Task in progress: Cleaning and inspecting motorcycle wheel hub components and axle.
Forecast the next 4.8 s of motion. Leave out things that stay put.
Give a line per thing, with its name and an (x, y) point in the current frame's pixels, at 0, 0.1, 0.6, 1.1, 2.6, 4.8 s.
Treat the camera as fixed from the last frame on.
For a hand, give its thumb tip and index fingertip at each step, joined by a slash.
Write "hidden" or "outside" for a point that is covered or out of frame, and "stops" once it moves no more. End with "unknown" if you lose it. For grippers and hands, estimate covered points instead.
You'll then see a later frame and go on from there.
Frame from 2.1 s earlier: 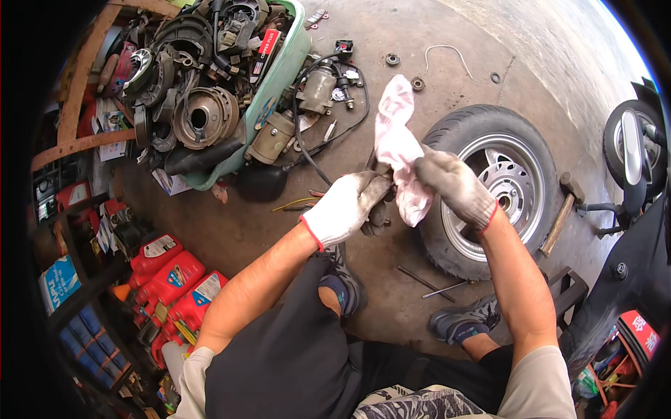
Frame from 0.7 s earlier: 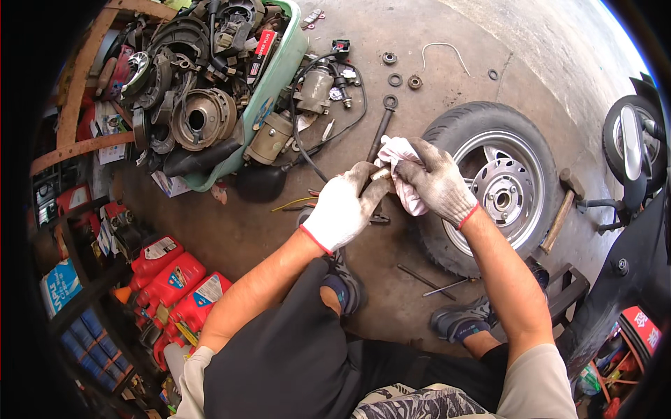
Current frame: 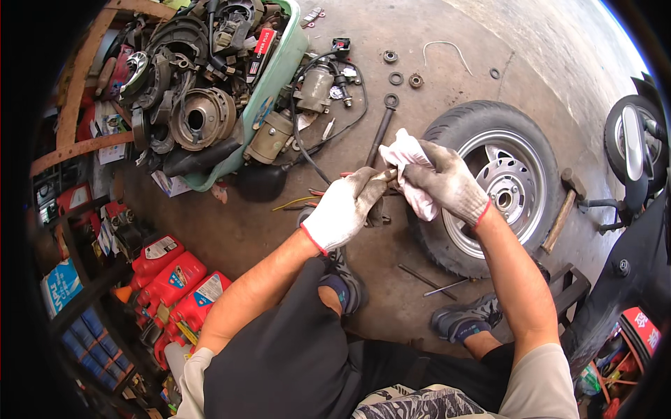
pale pink cleaning rag: (409, 170) (408, 173) (412, 190) (417, 166) (389, 154) (408, 165)
right hand: (409, 163)/(403, 158) (403, 167)/(403, 156) (413, 155)/(394, 160) (416, 139)/(407, 137) (390, 174)/(391, 156) (406, 144)/(396, 150)

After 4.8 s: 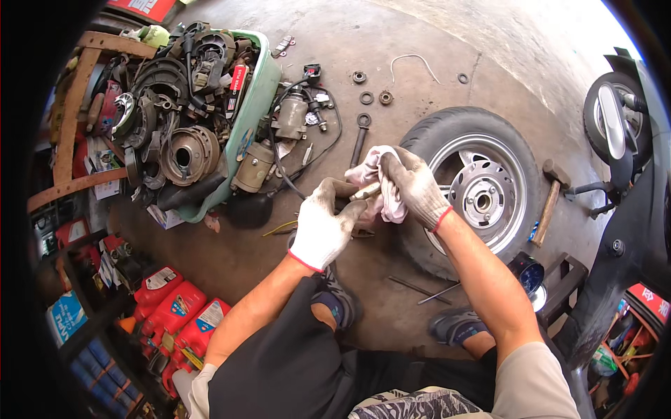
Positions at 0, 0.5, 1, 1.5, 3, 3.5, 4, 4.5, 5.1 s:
pale pink cleaning rag: (382, 180) (363, 190) (391, 187) (388, 207) (362, 168) (350, 178) (351, 182) (356, 200) (367, 180)
shiny metal spacer sleeve: (366, 192) (359, 214) (353, 231) (348, 246) stops
short dark metal bushing: hidden hidden hidden hidden hidden hidden (336, 182) (337, 185) (344, 193)
left hand: (359, 203)/(349, 193) (353, 203)/(348, 194) (347, 244)/(348, 234) (357, 160)/(357, 152) (343, 179)/(343, 177) (323, 178)/(330, 175) (332, 183)/(339, 181) (330, 188)/(329, 180) (337, 194)/(337, 191)
right hand: (377, 161)/(369, 167) (358, 192)/(361, 179) (396, 162)/(399, 160) (387, 197)/(389, 188) (364, 181)/(362, 162) (346, 172)/(353, 156) (347, 170)/(349, 165) (347, 178)/(345, 176) (365, 165)/(362, 161)

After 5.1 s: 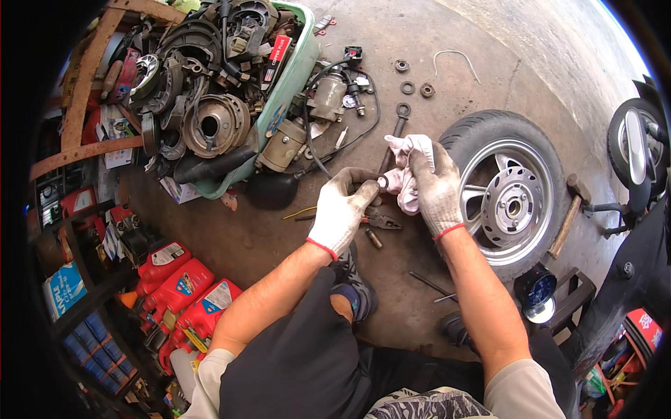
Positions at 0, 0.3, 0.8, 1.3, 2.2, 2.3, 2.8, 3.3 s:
pale pink cleaning rag: (407, 172) (383, 169) (391, 175) (396, 167) (390, 172) (395, 165) (405, 168) (395, 175)
right hand: (408, 156)/(404, 152) (383, 170)/(387, 159) (392, 163)/(397, 153) (396, 159)/(396, 154) (391, 164)/(391, 157) (398, 160)/(400, 149) (412, 149)/(401, 151) (389, 166)/(393, 160)

